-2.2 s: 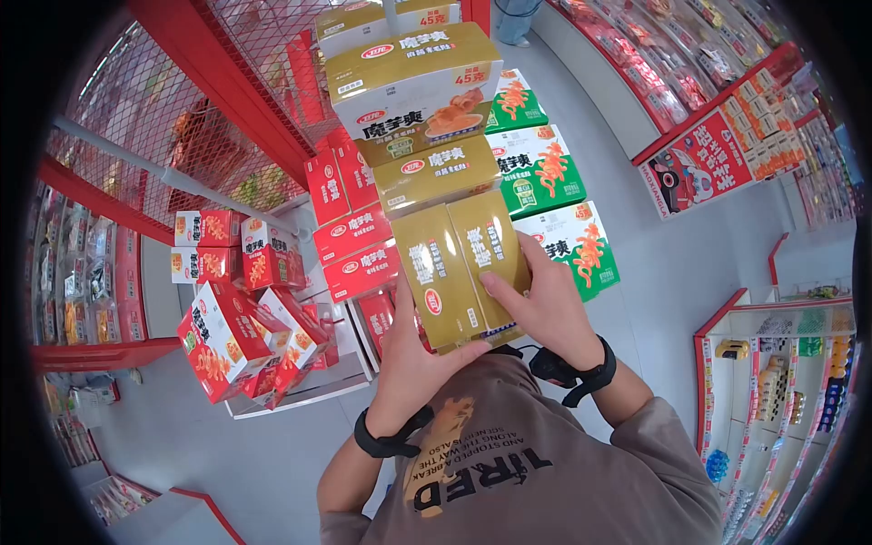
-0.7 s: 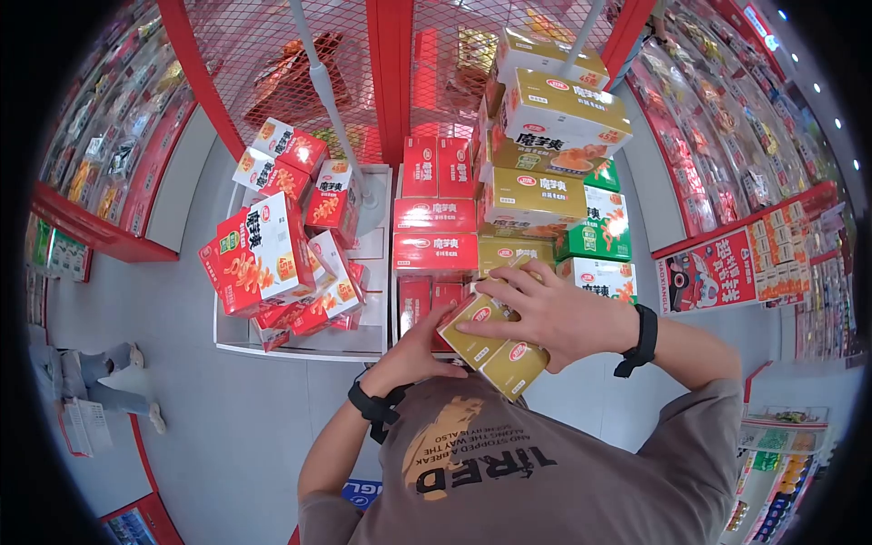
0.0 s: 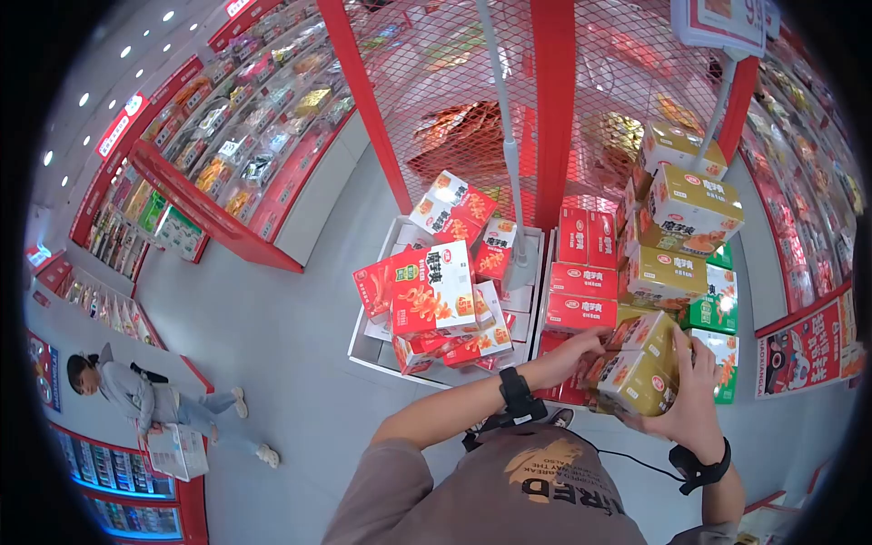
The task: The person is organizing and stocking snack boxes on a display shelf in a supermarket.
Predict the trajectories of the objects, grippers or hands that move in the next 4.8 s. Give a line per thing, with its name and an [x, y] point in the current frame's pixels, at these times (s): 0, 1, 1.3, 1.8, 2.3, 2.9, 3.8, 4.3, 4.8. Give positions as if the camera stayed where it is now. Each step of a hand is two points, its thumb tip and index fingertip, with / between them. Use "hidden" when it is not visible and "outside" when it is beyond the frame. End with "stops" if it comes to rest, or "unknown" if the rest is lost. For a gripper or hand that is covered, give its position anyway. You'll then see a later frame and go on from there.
pair of gold snack boxes: [638, 365] [652, 352] [667, 328] stops
red and white snack box: [432, 289] [432, 289] [432, 289] [432, 289] [433, 288] [492, 348] [553, 362] [556, 349] [559, 342]
left hand: [604, 347]/[619, 333] [643, 372]/[643, 335] [657, 348]/[654, 306] [568, 371]/[576, 361] [411, 314]/[400, 303] [465, 396]/[440, 351] [554, 381]/[545, 338] [546, 367]/[540, 340] [548, 362]/[543, 333]
right hand: [639, 416]/[676, 331] [668, 359]/[689, 348] [682, 338]/[703, 331] [693, 382]/[714, 361] [510, 339]/[507, 323] [523, 391]/[538, 332] [580, 380]/[581, 348] [584, 361]/[584, 335] [581, 351]/[581, 331]

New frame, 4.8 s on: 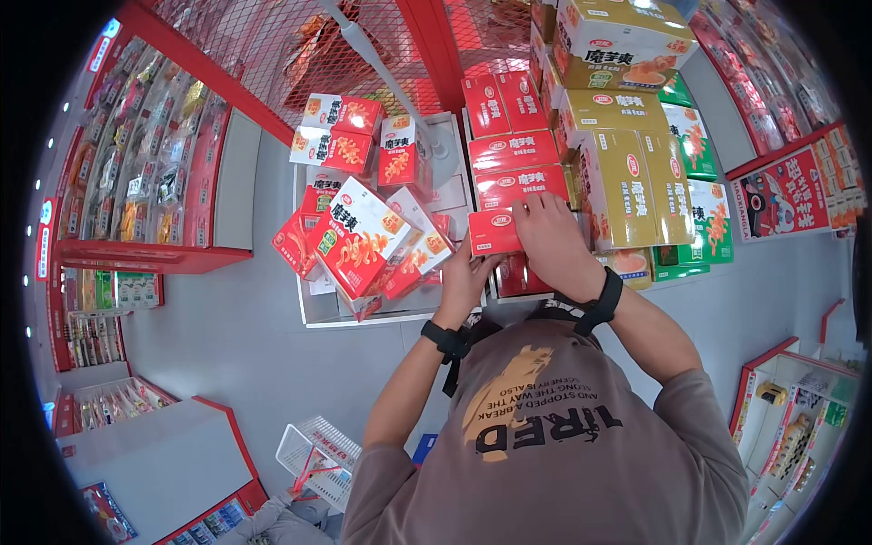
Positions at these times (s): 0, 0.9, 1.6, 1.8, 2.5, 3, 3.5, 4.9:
red and white snack box: [507, 230] [506, 235] [504, 231] [503, 231] [531, 258] [546, 278] [532, 312] [561, 278]
red and white snack box: [358, 237] [358, 237] [358, 237] [358, 237] [358, 237] [363, 236] [365, 236] [509, 281]
left hand: [501, 257]/[484, 225] [494, 266]/[493, 244] [492, 268]/[489, 238] [495, 265]/[490, 241] [490, 279]/[489, 265] [375, 285]/[336, 211] [380, 280]/[349, 199] [509, 347]/[481, 250]
right hand: [533, 235]/[526, 212] [545, 240]/[527, 210] [541, 232]/[504, 200] [540, 231]/[505, 201] [531, 289]/[539, 234] [537, 303]/[556, 256] [533, 347]/[541, 299] [554, 310]/[590, 262]

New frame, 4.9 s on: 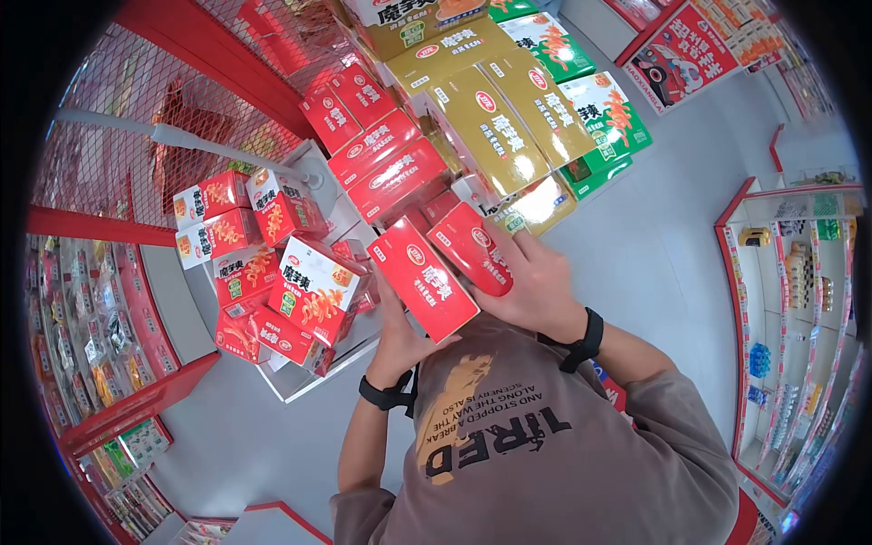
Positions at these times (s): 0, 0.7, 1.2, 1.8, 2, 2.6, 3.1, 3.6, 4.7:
red and white snack box: [473, 249] [452, 218] stops
red and white snack box: [421, 279] [417, 259] [411, 252] [412, 251] [410, 258] stops
red and white snack box: [316, 289] [316, 289] [316, 289] [316, 289] [316, 289] [319, 287] [372, 313] [381, 260] [283, 63]
red and white snack box: [290, 341] [290, 341] [290, 341] [290, 341] [290, 341] [290, 341] [290, 341] [273, 335] [229, 353]
left hand: [459, 338]/[381, 262] [456, 297]/[408, 251] [443, 286]/[401, 243] [442, 288]/[415, 249] [396, 332]/[371, 285] [349, 336]/[292, 261] [417, 369]/[305, 328] [326, 363]/[266, 309] [286, 392]/[195, 342]
right hand: [479, 286]/[489, 221] [446, 254]/[462, 204] [440, 250]/[456, 205] [435, 299]/[423, 240] [439, 297]/[423, 241] [450, 283]/[425, 244] [428, 346]/[394, 259] [411, 308]/[424, 209] [299, 84]/[322, 36]

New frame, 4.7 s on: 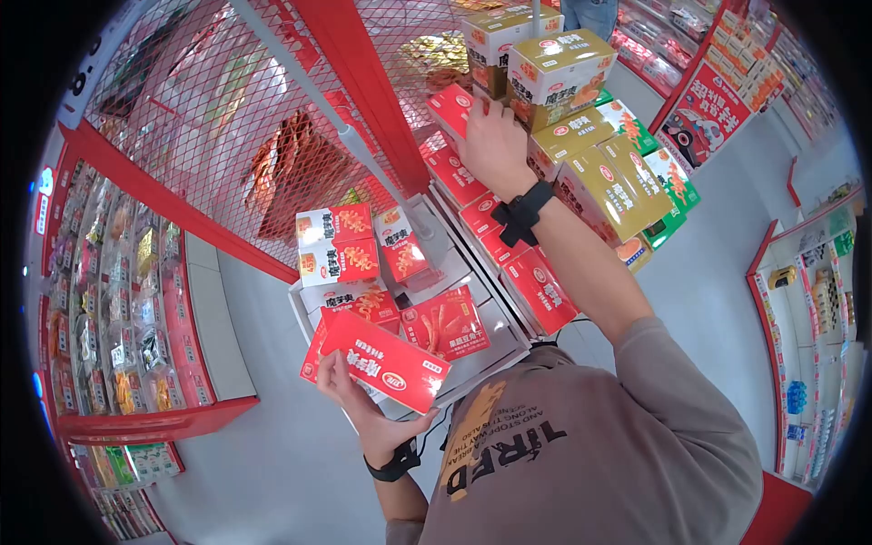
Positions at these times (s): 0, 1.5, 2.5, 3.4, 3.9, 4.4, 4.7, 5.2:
red and white snack box: [461, 116] [483, 122] stops
red and white snack box: [384, 361] [437, 294] [445, 130] [447, 142] stops
pair of red and white snack boxes: [337, 245] [337, 245] [337, 245] [337, 245] [334, 241] [332, 245] [334, 242] [339, 273]
left hand: [434, 405]/[334, 350] [427, 346]/[379, 289] [483, 193]/[429, 155] [321, 257]/[304, 254] [300, 269]/[309, 260] [312, 305]/[343, 292] [304, 304]/[347, 284] [294, 316]/[313, 278]
right hand: [458, 138]/[482, 102] [499, 300]/[438, 212] [444, 158]/[477, 116] [489, 270]/[484, 206] [353, 301]/[295, 223] [341, 288]/[289, 234] [347, 294]/[280, 252] [345, 322]/[280, 299]

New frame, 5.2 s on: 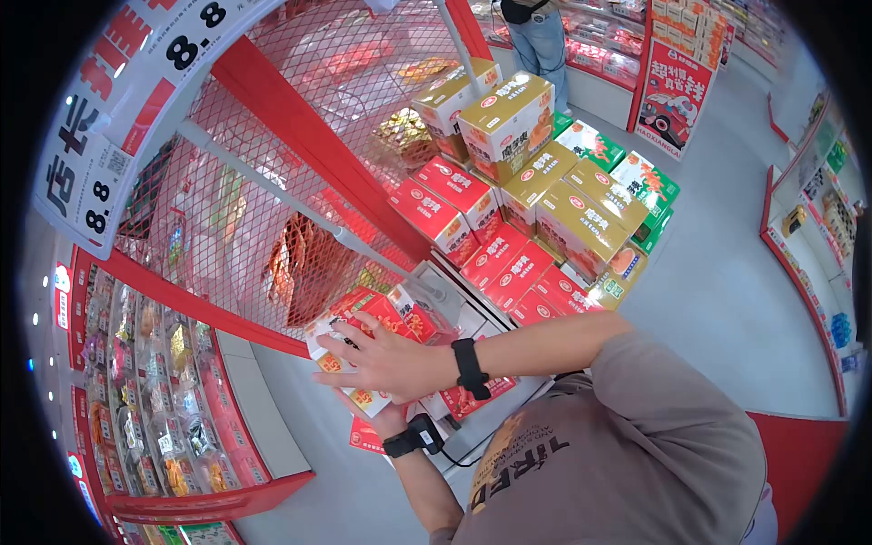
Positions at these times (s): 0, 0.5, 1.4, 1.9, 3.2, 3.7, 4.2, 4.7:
pair of red and white snack boxes: [362, 349] [481, 321] [521, 289] [496, 245] stops
red and white snack box: [413, 312] [413, 312] [413, 312] [413, 312] [395, 323] [557, 325] [541, 305] [529, 321]
red and white snack box: [395, 379] [395, 379] [395, 379] [395, 379] [388, 376] [375, 386] [427, 369] [434, 386]
left hand: [331, 391]/[342, 355] [446, 361]/[442, 340] [524, 342]/[491, 302] [515, 296]/[456, 272] [369, 388]/[356, 390] [360, 425]/[355, 399] [404, 419]/[387, 375] [418, 440]/[390, 397]
right hand: [375, 389]/[315, 379] [533, 370]/[494, 274] [557, 326]/[555, 262] [541, 297]/[553, 274] [403, 347]/[382, 304] [597, 345]/[562, 300] [576, 320]/[541, 279] [570, 331]/[550, 276]

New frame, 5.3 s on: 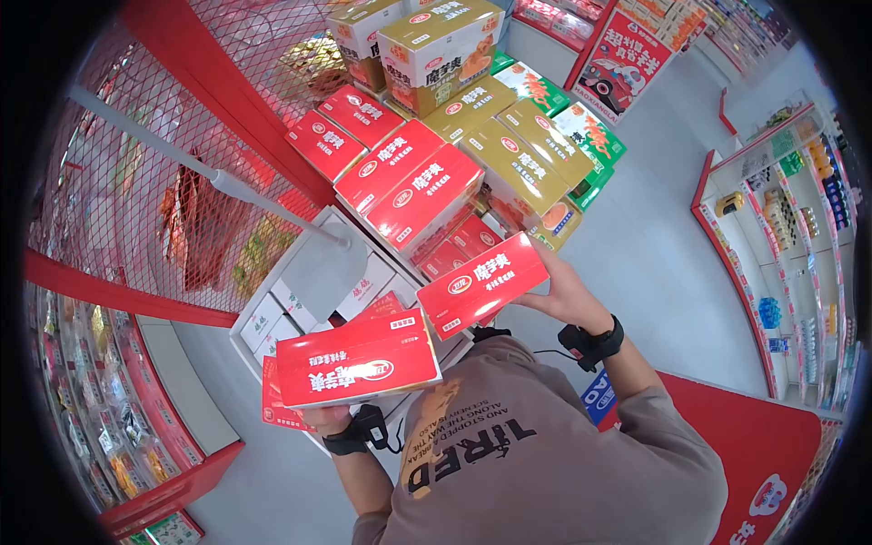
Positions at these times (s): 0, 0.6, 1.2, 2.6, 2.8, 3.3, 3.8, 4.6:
red and white snack box: [482, 283] [464, 243] [469, 230] stops
red and white snack box: [358, 360] [389, 358] [471, 315] [542, 261] [548, 309] [513, 263] stops
left hand: [327, 404]/[303, 355] [358, 399]/[344, 315] [411, 365]/[416, 293] [567, 394]/[569, 306] [542, 399]/[551, 306] [486, 333]/[503, 289] [438, 339]/[423, 284] [371, 369]/[370, 366]
right hand: [509, 303]/[514, 235] [490, 270]/[500, 228] [499, 266]/[493, 255] [535, 358]/[550, 307] [554, 368]/[549, 351] [513, 308]/[505, 292] [510, 312]/[506, 297] [483, 380]/[462, 364]

